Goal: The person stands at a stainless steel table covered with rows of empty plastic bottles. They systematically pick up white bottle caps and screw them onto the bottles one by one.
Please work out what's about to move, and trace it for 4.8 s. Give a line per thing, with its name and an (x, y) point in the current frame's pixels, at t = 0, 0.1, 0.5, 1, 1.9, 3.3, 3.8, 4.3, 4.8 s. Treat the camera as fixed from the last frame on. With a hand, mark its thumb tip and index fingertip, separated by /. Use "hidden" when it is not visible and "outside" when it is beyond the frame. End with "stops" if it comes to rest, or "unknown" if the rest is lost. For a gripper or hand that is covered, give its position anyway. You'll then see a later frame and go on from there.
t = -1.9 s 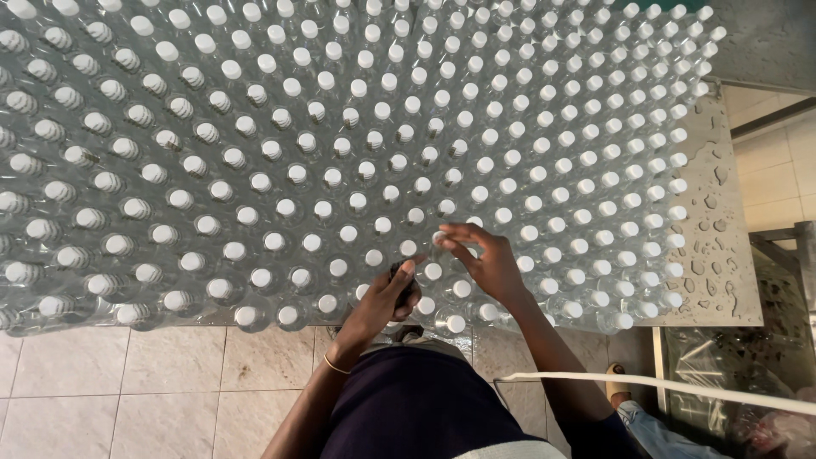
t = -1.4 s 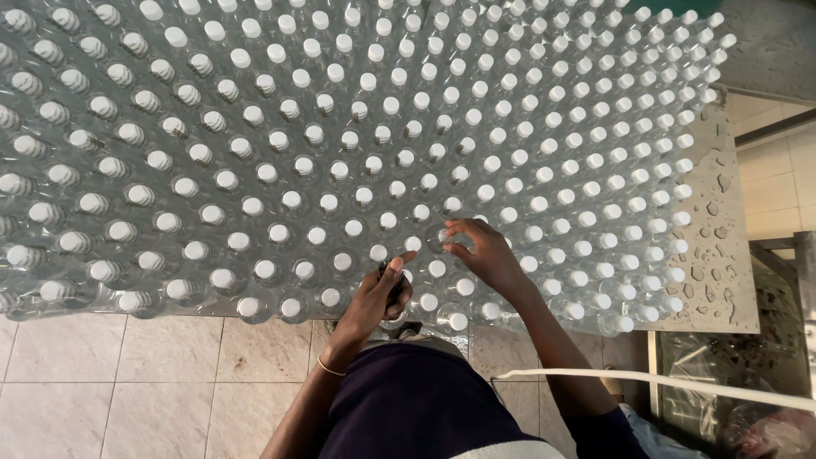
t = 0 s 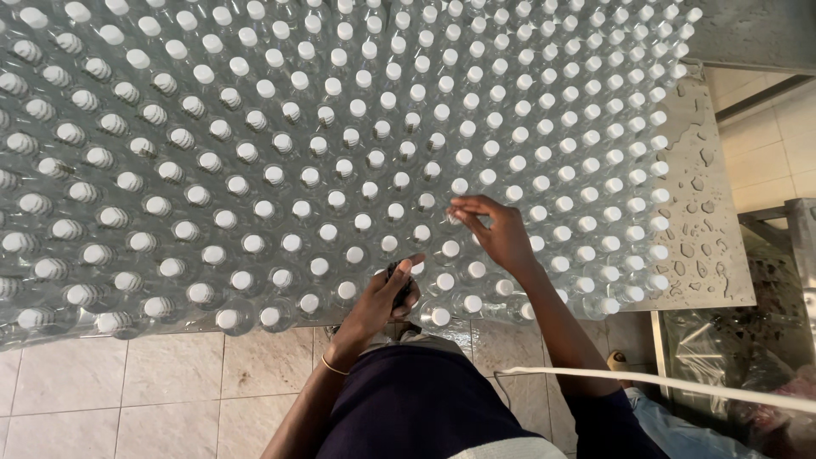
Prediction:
bundle of clear printed cap seals: (400, 287) (399, 286) (398, 285) (403, 282) (417, 279) (417, 267) (406, 263) (402, 262) (398, 265)
left hand: (402, 260)/(425, 261) (401, 258)/(422, 258) (397, 256)/(418, 255) (405, 253)/(427, 252) (418, 246)/(436, 244) (417, 236)/(439, 273) (406, 228)/(426, 276) (402, 230)/(420, 272) (398, 233)/(420, 273)
right hand: (459, 216)/(453, 202) (460, 207)/(451, 192) (454, 223)/(455, 211) (456, 225)/(450, 208) (437, 275)/(438, 244) (461, 194)/(466, 187) (457, 190)/(455, 174) (460, 182)/(460, 179) (458, 192)/(460, 171)

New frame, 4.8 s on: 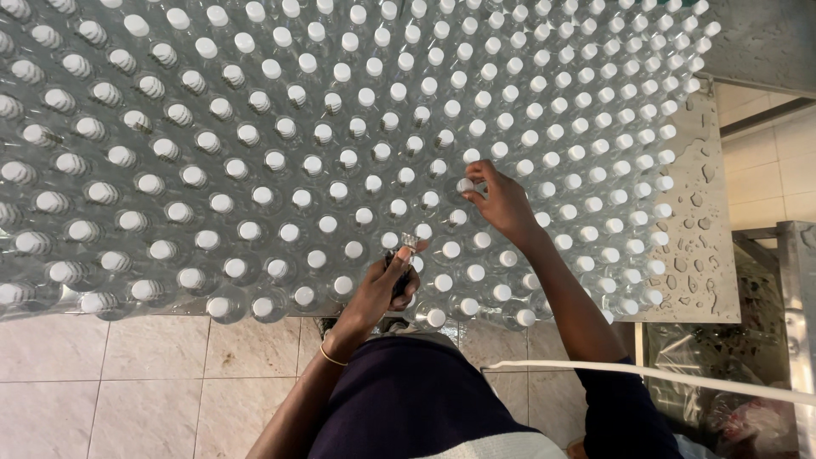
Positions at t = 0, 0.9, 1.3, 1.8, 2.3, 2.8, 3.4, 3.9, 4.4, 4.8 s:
bundle of clear printed cap seals: (402, 270) (428, 281) (414, 278) (408, 276) (412, 272) (433, 280) (428, 268) (420, 265) (418, 266) (414, 268)
clear plastic cap seal: hidden (444, 251) (483, 135) (473, 159) hidden hidden hidden hidden hidden hidden
clear plastic cap seal: hidden hidden hidden hidden hidden hidden (443, 233) (491, 106) (483, 126) (484, 127)
left hand: (404, 237)/(423, 279) (433, 252)/(455, 275) (417, 246)/(443, 247) (408, 245)/(435, 245) (409, 241)/(436, 242) (437, 241)/(458, 270) (435, 235)/(459, 253) (421, 236)/(444, 247) stops
right hand: (464, 195)/(468, 173) (444, 254)/(441, 233) (484, 139)/(482, 122) (472, 164)/(477, 154) (461, 187)/(466, 163) (437, 275)/(430, 252) (452, 238)/(436, 217) (497, 106)/(492, 86) (477, 130)/(481, 126) (477, 135)/(485, 117)

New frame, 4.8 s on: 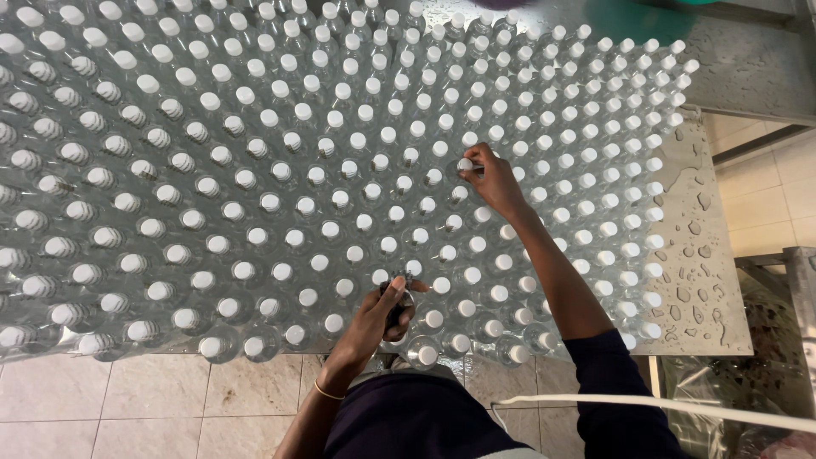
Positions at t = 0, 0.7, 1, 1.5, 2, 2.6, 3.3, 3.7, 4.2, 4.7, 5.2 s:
bundle of clear printed cap seals: (395, 306) (403, 307) (382, 311) (373, 306) (375, 303) (370, 308) (422, 311) (442, 316) (445, 304) (460, 315) (460, 332)
clear plastic cap seal: hidden (418, 253) (440, 130) (437, 145) (438, 147) (438, 149) hidden hidden hidden hidden hidden
clear plastic cap seal: hidden hidden hidden hidden hidden hidden hidden (451, 294) (500, 181) stops
left hand: (396, 276)/(423, 289) (403, 278)/(433, 293) (382, 283)/(415, 287) (372, 275)/(407, 281) (375, 275)/(408, 278) (366, 278)/(400, 279) (417, 269)/(455, 295) (450, 281)/(464, 312) (448, 276)/(479, 280) (455, 289)/(481, 287) (452, 307)/(480, 303)
right hand: (460, 174)/(467, 156) (425, 258)/(421, 237) (438, 128)/(437, 118) (439, 140)/(438, 137) (434, 154)/(433, 132) (442, 156)/(435, 140) (430, 309)/(433, 286) (453, 305)/(450, 287) (504, 174)/(500, 165) (495, 191)/(502, 186) (497, 193)/(489, 177)

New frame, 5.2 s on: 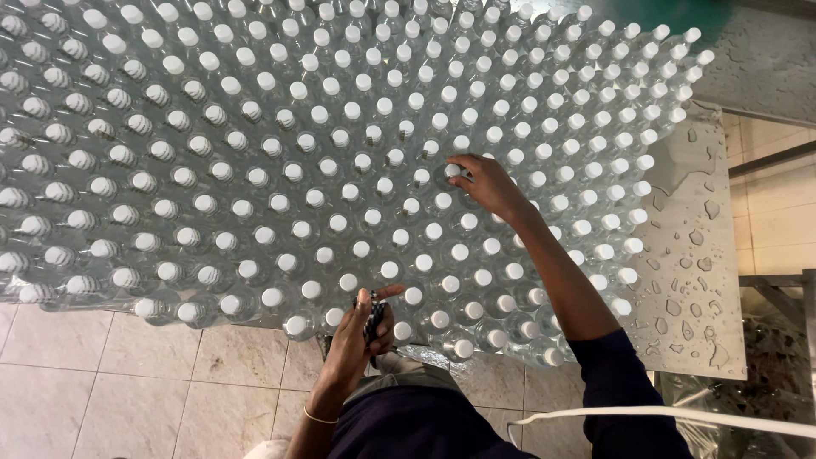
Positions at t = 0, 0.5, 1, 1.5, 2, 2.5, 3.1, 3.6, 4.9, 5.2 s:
bundle of clear printed cap seals: (374, 317) (372, 356) (336, 395) (296, 376) (360, 350) (396, 329) (408, 354) (369, 337) (377, 364) (355, 349)
clear plastic cap seal: hidden hidden (360, 365) (437, 204) (443, 205) hidden hidden hidden hidden hidden
clear plastic cap seal: hidden hidden hidden hidden hidden hidden (419, 328) (432, 234) hidden hidden
clear plastic cap seal: hidden hidden hidden hidden hidden hidden hidden hidden (385, 339) (370, 311)
left hand: (363, 291)/(404, 290) (374, 324)/(417, 330) (344, 371)/(386, 372) (285, 351)/(333, 332) (347, 324)/(387, 307) (381, 300)/(418, 288) (422, 313)/(427, 348) (361, 310)/(395, 301) (383, 332)/(403, 351) (352, 320)/(385, 319)
right hand: (452, 179)/(446, 161) (378, 346)/(380, 335) (370, 361)/(371, 348) (438, 199)/(433, 187) (444, 213)/(449, 214) (419, 293)/(424, 272) (430, 333)/(423, 318) (439, 232)/(426, 220) (386, 354)/(378, 334) (375, 311)/(368, 299)

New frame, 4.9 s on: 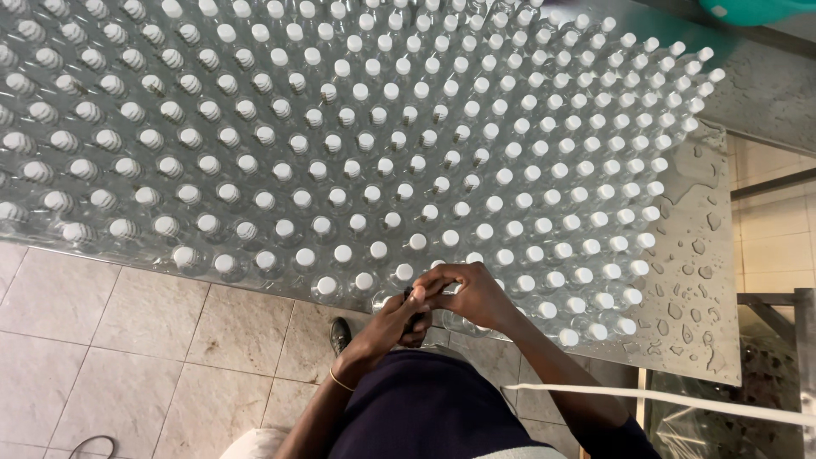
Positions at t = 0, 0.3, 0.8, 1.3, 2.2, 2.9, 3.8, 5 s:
bundle of clear printed cap seals: (413, 315) (389, 304) (378, 295) (368, 295) (323, 325) (282, 299) (290, 336) (316, 285)
clear plastic cap seal: (422, 292) (410, 264) (413, 242) (414, 243) hidden hidden hidden hidden
clear plastic cap seal: hidden hidden hidden hidden (330, 299) (282, 259) hidden hidden
left hand: (421, 285)/(437, 306) (390, 274)/(417, 280) (371, 267)/(400, 263) (361, 266)/(391, 263) (324, 294)/(351, 307) (275, 278)/(287, 262) (279, 306)/(321, 316) (309, 261)/(334, 264)
right hand: (421, 307)/(416, 287) (415, 264)/(408, 253) (411, 250)/(413, 239) (411, 251)/(406, 232) (330, 310)/(326, 291) (283, 271)/(287, 259) (278, 340)/(279, 329) (323, 261)/(325, 248)

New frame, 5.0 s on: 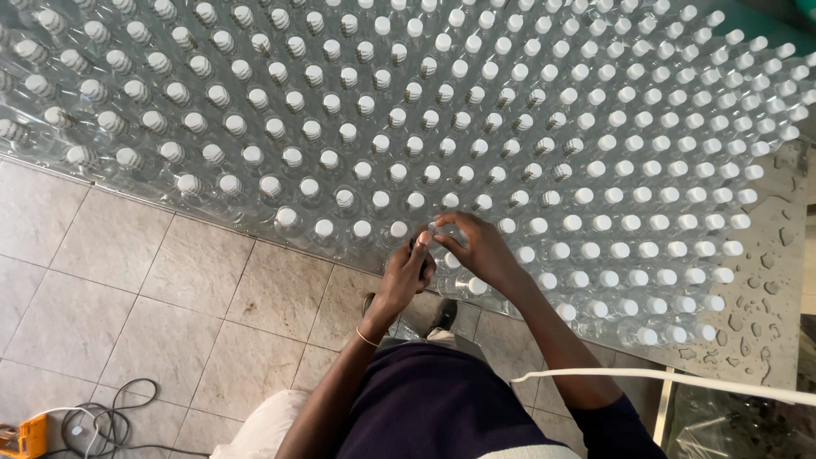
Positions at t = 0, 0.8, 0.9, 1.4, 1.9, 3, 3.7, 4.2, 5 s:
bundle of clear printed cap seals: (421, 260) (423, 263) (423, 262) (428, 259) (423, 261) (461, 310) (458, 264) (466, 263) (425, 320)
clear plastic cap seal: hidden hidden hidden hidden hidden (468, 288) (473, 230) (475, 230) hidden
left hand: (421, 236)/(436, 241) (424, 232)/(437, 235) (426, 229)/(436, 231) (427, 222)/(449, 236) (418, 228)/(430, 222) (470, 280)/(484, 298) (462, 237)/(464, 230) (466, 228)/(489, 247) (432, 293)/(440, 315)
right hand: (435, 237)/(436, 224) (435, 239)/(436, 219) (433, 241)/(435, 218) (432, 241)/(439, 218) (437, 244)/(438, 222) (476, 303)/(477, 282) (475, 227)/(467, 217) (474, 239)/(472, 219) (433, 307)/(441, 297)

